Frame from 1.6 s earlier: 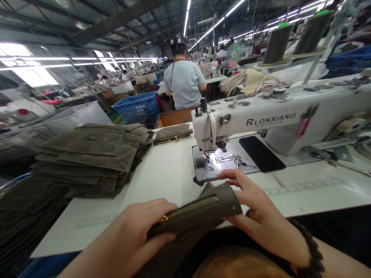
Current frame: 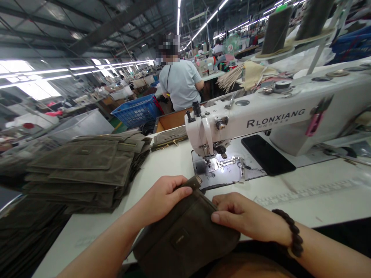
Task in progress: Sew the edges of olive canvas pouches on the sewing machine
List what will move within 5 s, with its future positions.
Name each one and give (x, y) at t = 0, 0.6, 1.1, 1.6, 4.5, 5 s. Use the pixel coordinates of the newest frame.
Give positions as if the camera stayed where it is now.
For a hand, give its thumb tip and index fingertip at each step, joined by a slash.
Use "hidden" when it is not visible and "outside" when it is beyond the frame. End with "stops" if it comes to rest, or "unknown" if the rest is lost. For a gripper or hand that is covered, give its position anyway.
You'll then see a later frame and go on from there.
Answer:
olive canvas zippered pouch: (184, 232) (186, 230) (182, 229) (184, 232) (184, 207) (185, 207)
left hand: (193, 189)/(190, 196) (192, 189)/(190, 197) (190, 187)/(186, 195) (192, 189)/(187, 198) (202, 179)/(199, 183) (202, 176)/(201, 180)
right hand: (211, 219)/(230, 229) (212, 221)/(234, 227) (218, 219)/(226, 221) (218, 220)/(229, 225) (238, 188)/(226, 187) (218, 203)/(212, 200)

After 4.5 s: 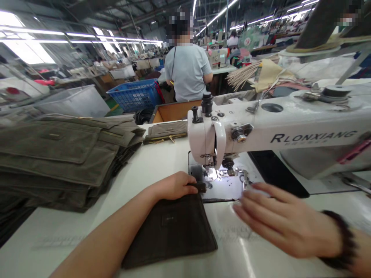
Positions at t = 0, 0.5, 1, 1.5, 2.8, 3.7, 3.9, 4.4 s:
olive canvas zippered pouch: (171, 224) (172, 225) (176, 223) (184, 192) (185, 192) (186, 191) (185, 191) (185, 185)
left hand: (197, 191)/(193, 194) (197, 188)/(195, 191) (198, 186)/(193, 188) (196, 163)/(195, 162) (201, 165)/(201, 162) (201, 166)/(203, 162) (200, 165)/(202, 162) (197, 160)/(199, 159)
right hand: (243, 220)/(227, 212) (214, 229)/(206, 222) (213, 223)/(208, 217) (210, 190)/(206, 189) (215, 197)/(208, 193) (214, 197)/(206, 192) (213, 197)/(207, 192) (212, 190)/(205, 185)

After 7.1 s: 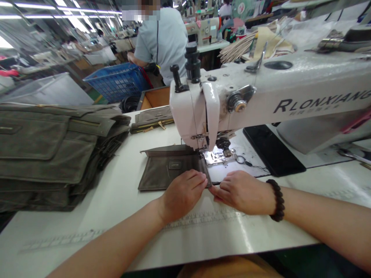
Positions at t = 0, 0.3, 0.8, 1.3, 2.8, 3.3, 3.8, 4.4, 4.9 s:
olive canvas zippered pouch: (173, 168) (173, 168) (173, 167) (173, 168) (171, 153) (170, 146) (170, 146) (174, 201) (191, 209)
left hand: (205, 188)/(210, 183) (204, 188)/(209, 183) (201, 180)/(207, 178) (205, 188)/(211, 183) (199, 172)/(203, 168) (198, 160)/(201, 160) (197, 157)/(199, 157) (188, 175)/(196, 166) (198, 186)/(202, 169)
right hand: (215, 199)/(215, 191) (218, 200)/(221, 193) (217, 201)/(212, 189) (218, 202)/(217, 192) (211, 183)/(208, 170) stops

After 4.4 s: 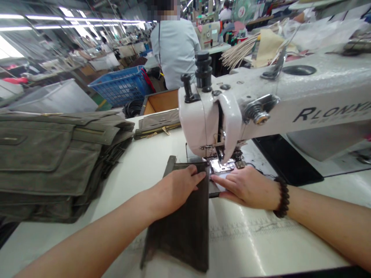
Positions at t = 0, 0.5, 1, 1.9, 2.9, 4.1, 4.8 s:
olive canvas zippered pouch: (181, 212) (200, 222) (198, 214) (200, 225) (199, 228) (191, 181) (186, 162)
left hand: (195, 184)/(203, 174) (206, 196)/(209, 177) outside/(234, 252) outside/(243, 277) outside (213, 229)/(220, 216) (205, 190)/(210, 184)
right hand: (221, 194)/(214, 178) (222, 194)/(215, 179) (251, 259)/(247, 248) outside outside (231, 232)/(228, 228) (216, 196)/(215, 188)

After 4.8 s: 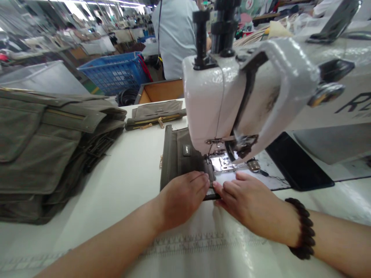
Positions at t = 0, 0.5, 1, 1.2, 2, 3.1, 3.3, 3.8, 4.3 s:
olive canvas zippered pouch: (184, 158) (181, 145) (180, 141) (180, 139) (185, 202) (181, 196) (180, 190) (176, 175) (175, 172)
left hand: (206, 191)/(210, 184) (202, 171)/(205, 167) (199, 165)/(206, 162) (199, 161)/(202, 159) (212, 211)/(213, 185) (223, 217)/(221, 194) (219, 208)/(219, 187) (214, 184)/(212, 176) (215, 187)/(213, 178)
right hand: (217, 198)/(216, 189) (217, 187)/(211, 177) (217, 187)/(211, 176) (217, 187)/(211, 175) (228, 193)/(217, 188) (233, 220)/(236, 219) (229, 212)/(223, 200) (220, 189)/(215, 177) (221, 185)/(221, 184)

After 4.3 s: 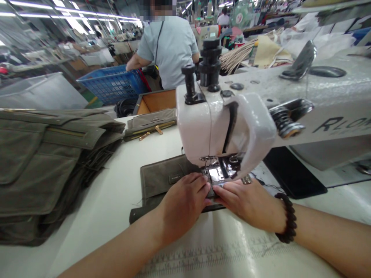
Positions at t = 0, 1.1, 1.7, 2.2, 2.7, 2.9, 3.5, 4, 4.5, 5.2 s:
olive canvas zippered pouch: (174, 184) (174, 178) stops
left hand: (214, 198)/(211, 189) (209, 189)/(208, 185) (209, 186)/(207, 184) (203, 181)/(207, 181) (203, 180)/(206, 183) (205, 190)/(206, 186) (201, 192)/(207, 184) (198, 188)/(205, 180) (201, 188)/(205, 184) (202, 192)/(205, 188)
right hand: (219, 196)/(219, 195) (219, 184)/(223, 181) (220, 187)/(218, 179) (220, 186)/(222, 182) (220, 188)/(223, 183) (222, 190)/(221, 185) (220, 188)/(216, 184) (222, 181)/(215, 178) (226, 185)/(218, 188) (219, 189)/(218, 190)

